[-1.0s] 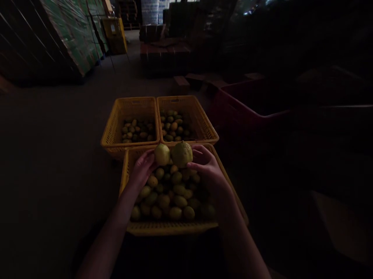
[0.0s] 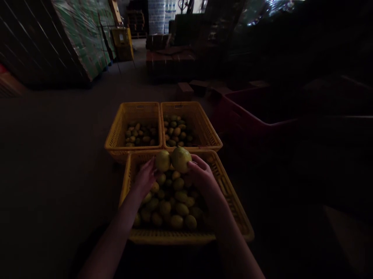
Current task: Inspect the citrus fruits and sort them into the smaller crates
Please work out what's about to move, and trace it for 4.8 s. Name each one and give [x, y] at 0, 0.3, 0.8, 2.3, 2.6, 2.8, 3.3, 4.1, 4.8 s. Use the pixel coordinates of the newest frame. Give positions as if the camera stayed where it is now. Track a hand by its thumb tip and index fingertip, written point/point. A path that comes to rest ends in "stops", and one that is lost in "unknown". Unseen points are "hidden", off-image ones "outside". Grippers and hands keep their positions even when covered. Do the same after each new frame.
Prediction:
small yellow lemon: [163, 161] [160, 160] [160, 162] [158, 167] [158, 167] [157, 158] [165, 163] [164, 162] [149, 172]
large yellow-green lemon: [181, 160] [177, 158] [178, 164] [174, 168] [173, 170] [177, 161] [183, 161] [181, 162] [176, 178]
left hand: [157, 156]/[159, 157] [156, 157]/[158, 155] [154, 153]/[159, 156] [151, 154]/[160, 162] [153, 156]/[158, 159] [153, 156]/[151, 150] [168, 174]/[162, 159] [168, 169]/[161, 156] [148, 161]/[151, 162]
right hand: [187, 161]/[185, 157] [186, 161]/[186, 152] [185, 161]/[178, 159] [177, 161]/[174, 154] [175, 159]/[171, 164] [175, 166]/[181, 152] [176, 172]/[192, 153] [175, 172]/[185, 152] [174, 173]/[176, 166]

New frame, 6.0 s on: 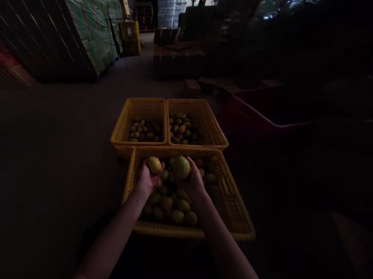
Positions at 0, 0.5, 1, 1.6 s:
small yellow lemon: [154, 165] [156, 167] [159, 167] [161, 161]
left hand: [149, 159]/[154, 157] [153, 155]/[159, 158] [148, 152]/[165, 157] [156, 154]/[169, 153]

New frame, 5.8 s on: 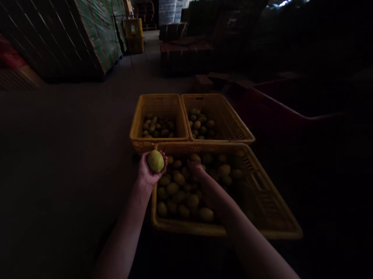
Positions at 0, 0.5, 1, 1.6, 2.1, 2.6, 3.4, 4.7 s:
yellow-green lemon with stem: [156, 161] [159, 167] [165, 168] [187, 162] [197, 165] [189, 163] [200, 160] [186, 161]
dark green bumpy lemon: hidden hidden hidden [229, 148] [220, 161] [217, 158] [220, 159] [208, 165]
left hand: [152, 153]/[158, 150] [154, 157]/[162, 153] [159, 157]/[167, 154] [179, 150]/[186, 148] [189, 152]/[200, 153] [181, 153]/[186, 149] [193, 146]/[200, 149] [181, 153]/[190, 150]

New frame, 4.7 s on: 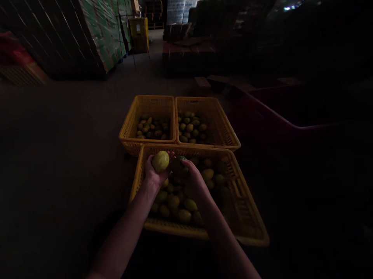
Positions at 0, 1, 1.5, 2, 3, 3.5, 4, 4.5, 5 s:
yellow-green lemon with stem: [161, 161] [169, 172] [182, 166] [185, 164] [196, 168] [193, 172] [195, 175] [193, 179] [192, 169]
dark green bumpy lemon: [180, 167] [164, 155] [162, 166] [162, 163] [163, 163] [163, 160] [167, 161] [166, 170] [168, 164]
left hand: [158, 153]/[165, 151] [156, 149]/[163, 147] [158, 152]/[170, 160] [157, 149]/[162, 151] [158, 151]/[166, 151] [156, 153]/[160, 153] [161, 152]/[166, 148] [160, 151]/[168, 157] [160, 150]/[168, 148]
right hand: [181, 160]/[176, 158] [163, 184]/[169, 159] [174, 176]/[179, 154] [181, 165]/[185, 157] [202, 156]/[198, 159] [196, 158]/[195, 162] [200, 161]/[192, 161] [198, 160]/[193, 165] [202, 159]/[196, 158]

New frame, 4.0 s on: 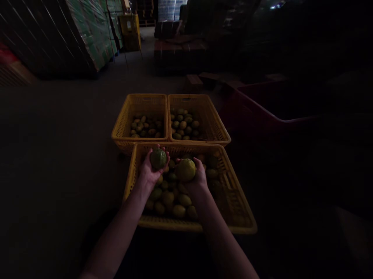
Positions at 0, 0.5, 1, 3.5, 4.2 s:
yellow-green lemon with stem: [186, 170] [183, 174] [183, 165] hidden [174, 159]
dark green bumpy lemon: [159, 158] [157, 167] [159, 161] [156, 155] [155, 161]
left hand: [153, 149]/[158, 146] [151, 148]/[158, 154] [152, 147]/[159, 145] [149, 152]/[153, 145] [152, 151]/[154, 148]
right hand: [191, 157]/[183, 157] [188, 155]/[183, 161] [192, 154]/[186, 153] [173, 171]/[167, 167] [168, 159]/[173, 154]

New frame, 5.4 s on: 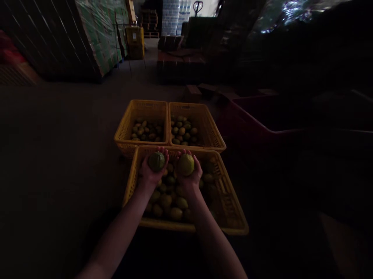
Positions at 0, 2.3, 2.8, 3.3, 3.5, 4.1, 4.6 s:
oblong green lemon: hidden hidden hidden hidden hidden [199, 167] [205, 174]
left hand: [153, 154]/[157, 146] [142, 184]/[146, 184] [142, 187]/[143, 187] [142, 187]/[144, 186] [143, 186]/[144, 185] [140, 193]/[140, 192] [140, 196]/[139, 197]

